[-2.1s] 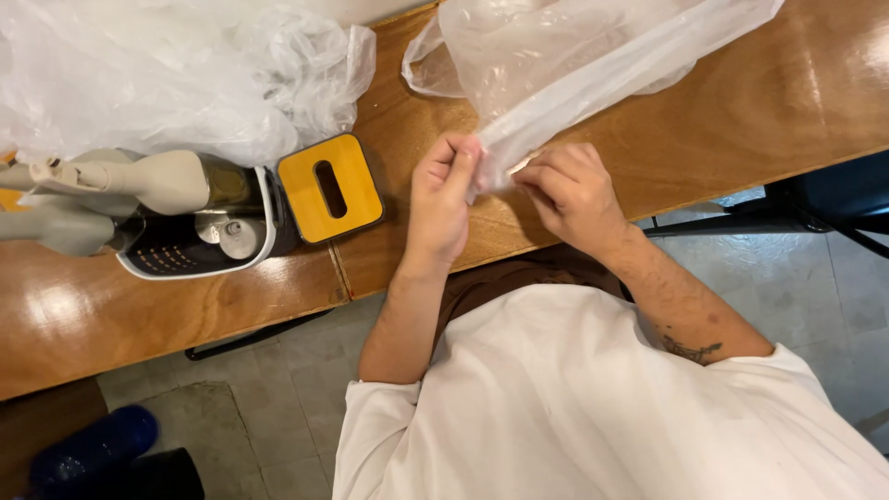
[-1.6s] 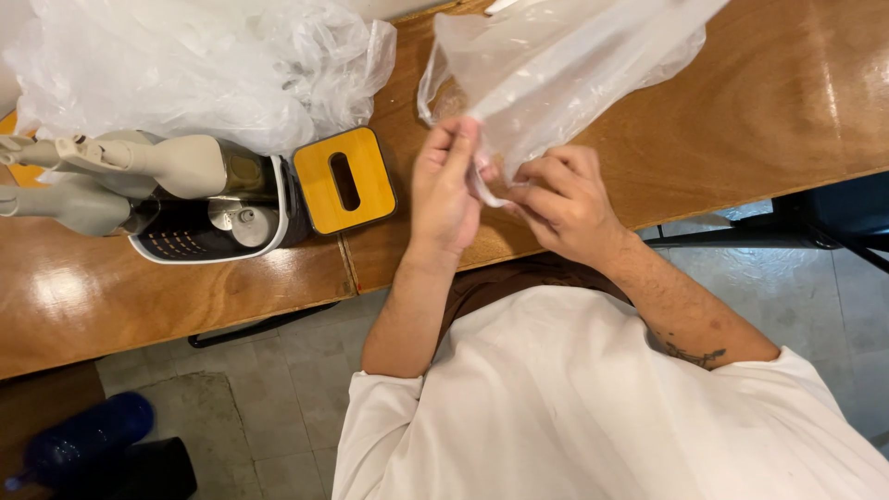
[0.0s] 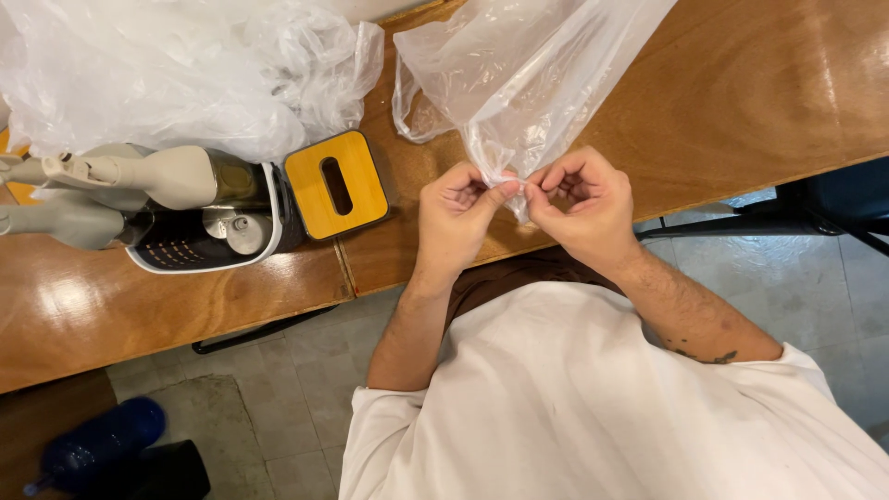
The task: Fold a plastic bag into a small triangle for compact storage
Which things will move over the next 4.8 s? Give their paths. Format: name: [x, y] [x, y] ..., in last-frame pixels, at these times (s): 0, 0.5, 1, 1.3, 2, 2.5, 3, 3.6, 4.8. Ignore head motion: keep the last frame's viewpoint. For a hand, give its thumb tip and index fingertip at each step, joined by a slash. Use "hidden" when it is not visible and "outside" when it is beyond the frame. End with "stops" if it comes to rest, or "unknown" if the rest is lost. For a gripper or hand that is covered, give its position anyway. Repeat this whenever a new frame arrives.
translucent plastic bag: [521, 76] [521, 98] [623, 77] [634, 88] [649, 79] [655, 78] [635, 76] [624, 84] [597, 147]
left hand: [519, 186]/[508, 179] [485, 243]/[482, 242] [414, 195]/[401, 194] [409, 182]/[413, 167] [492, 204]/[505, 209] [483, 209]/[486, 228] [439, 193]/[464, 189] [451, 162]/[461, 179] [450, 232]/[447, 219]

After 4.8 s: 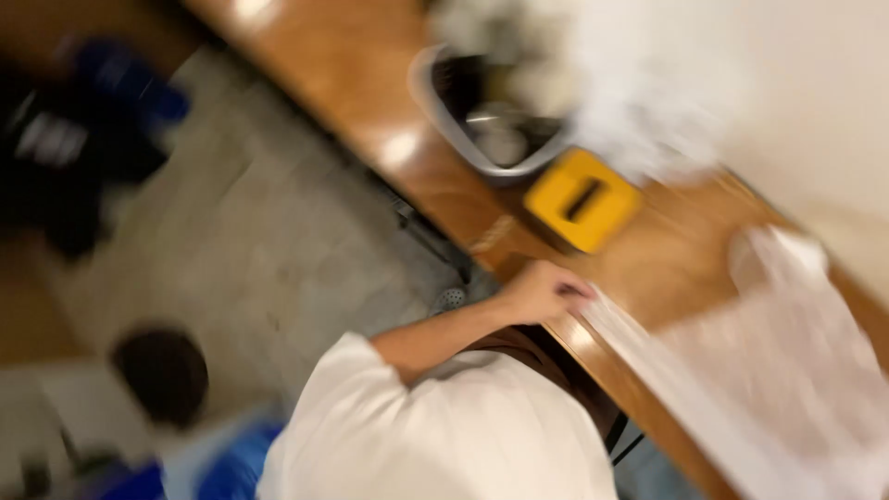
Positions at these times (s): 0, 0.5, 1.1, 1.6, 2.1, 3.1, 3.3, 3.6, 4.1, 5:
translucent plastic bag: [771, 382] [737, 349] [793, 350] [813, 396] outside [873, 373] [854, 360] [863, 318] [865, 318] [888, 344]
left hand: [589, 307]/[599, 298] [577, 318]/[593, 292] [684, 278]/[726, 241] [758, 261]/[755, 262] [845, 286]/[804, 272] [815, 352]/[834, 318] [772, 337]/[790, 288] [823, 379]/[872, 365] [867, 382]/[857, 364] [873, 425]/outside

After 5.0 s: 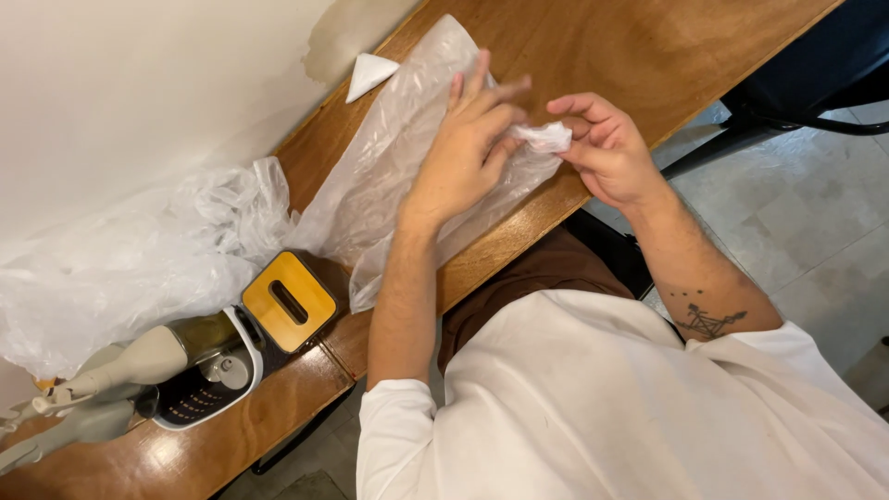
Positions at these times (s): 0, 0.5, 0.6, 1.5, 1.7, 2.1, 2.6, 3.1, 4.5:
translucent plastic bag: [410, 153] [393, 162] [394, 162] [432, 226] [446, 225] [424, 215] [401, 227] [402, 229] [459, 143]
left hand: [516, 137]/[533, 118] [531, 135]/[533, 95] [535, 140]/[524, 99] [499, 101]/[484, 109] [497, 102]/[470, 121] [555, 167]/[529, 157] [485, 168]/[496, 162] [477, 221]/[499, 173] [360, 233]/[365, 228]
right hand: [556, 150]/[555, 112] [558, 149]/[562, 120] [556, 141]/[568, 109] [539, 151]/[550, 132] [571, 138]/[558, 115] [552, 155]/[557, 108] [523, 155]/[532, 137] [513, 163]/[503, 141] [634, 78]/[614, 67]

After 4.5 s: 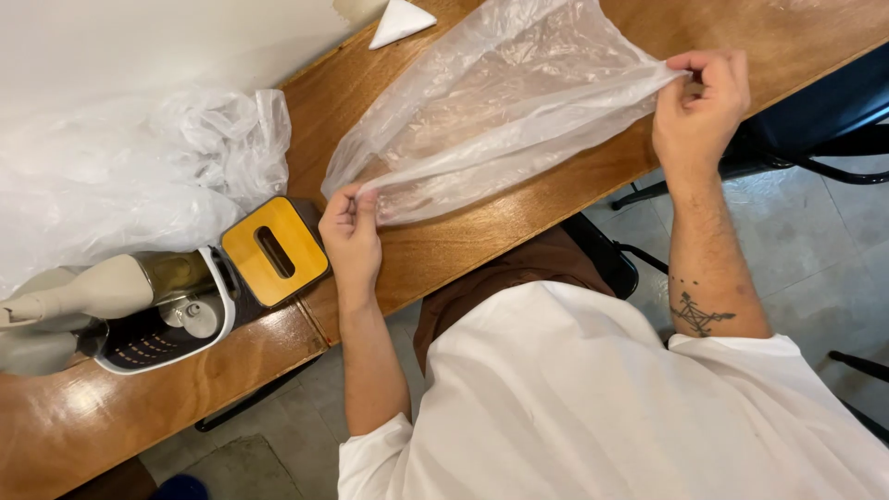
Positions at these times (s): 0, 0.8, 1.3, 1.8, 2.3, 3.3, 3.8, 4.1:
translucent plastic bag: [507, 111] [524, 88] [570, 71] [571, 72] [571, 83] [542, 98] [557, 99] [541, 111]
left hand: [373, 191]/[378, 187] [371, 226]/[377, 217] [410, 218]/[427, 201] [402, 209]/[406, 208] [454, 216]/[443, 220] [428, 247]/[393, 207] [366, 236]/[347, 214] [367, 238]/[355, 247]
right hand: [682, 83]/[667, 67] [678, 51]/[669, 44] [433, 247]/[432, 218] [460, 211]/[466, 213] [461, 224]/[472, 221] [654, 90]/[648, 72] [667, 78]/[686, 74] [634, 131]/[629, 67]

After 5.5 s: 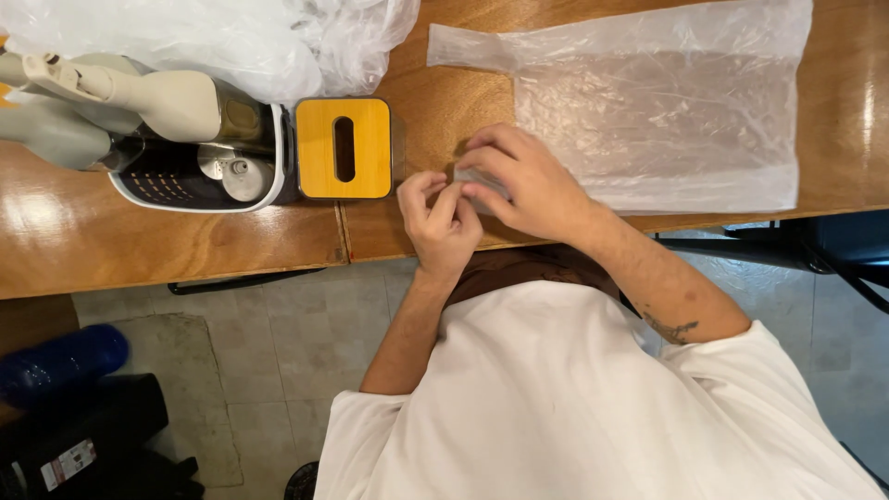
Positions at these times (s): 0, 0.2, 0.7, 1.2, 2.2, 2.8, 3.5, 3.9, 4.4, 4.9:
translucent plastic bag: [653, 114] [657, 110] [641, 74] [626, 63] stops
yellow-lidded tissue box: [343, 149] [343, 149] [346, 169] [418, 127] stops
left hand: [458, 195]/[464, 185] [429, 209]/[404, 189] [400, 185]/[338, 196] [402, 215]/[338, 193] [486, 414]/[486, 411] [447, 419]/[448, 416] outside outside outside outside
right hand: [465, 188]/[468, 168] [502, 222]/[499, 199] [475, 220]/[452, 183] [451, 244]/[458, 228] [409, 273]/[406, 259] [412, 274]/[420, 269] unknown

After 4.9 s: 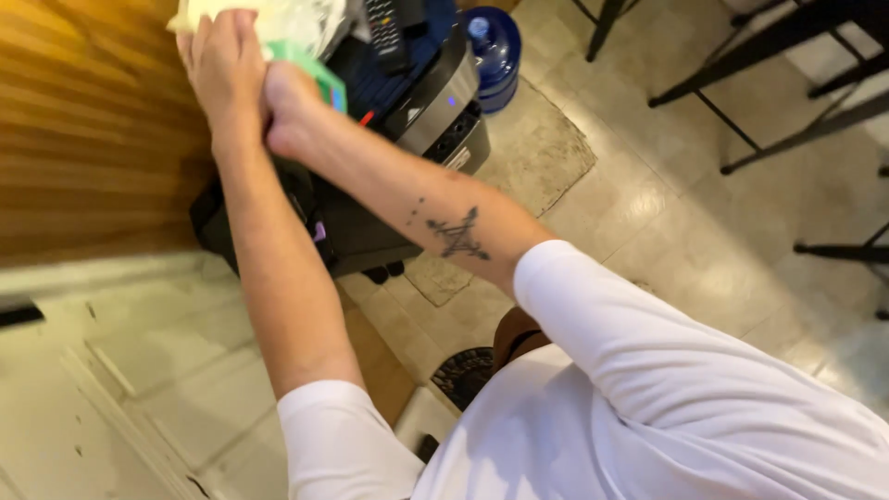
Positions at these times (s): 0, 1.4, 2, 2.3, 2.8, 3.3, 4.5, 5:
left hand: [247, 17]/[250, 14] outside outside outside outside outside outside outside
right hand: [272, 90]/[264, 90] outside unknown

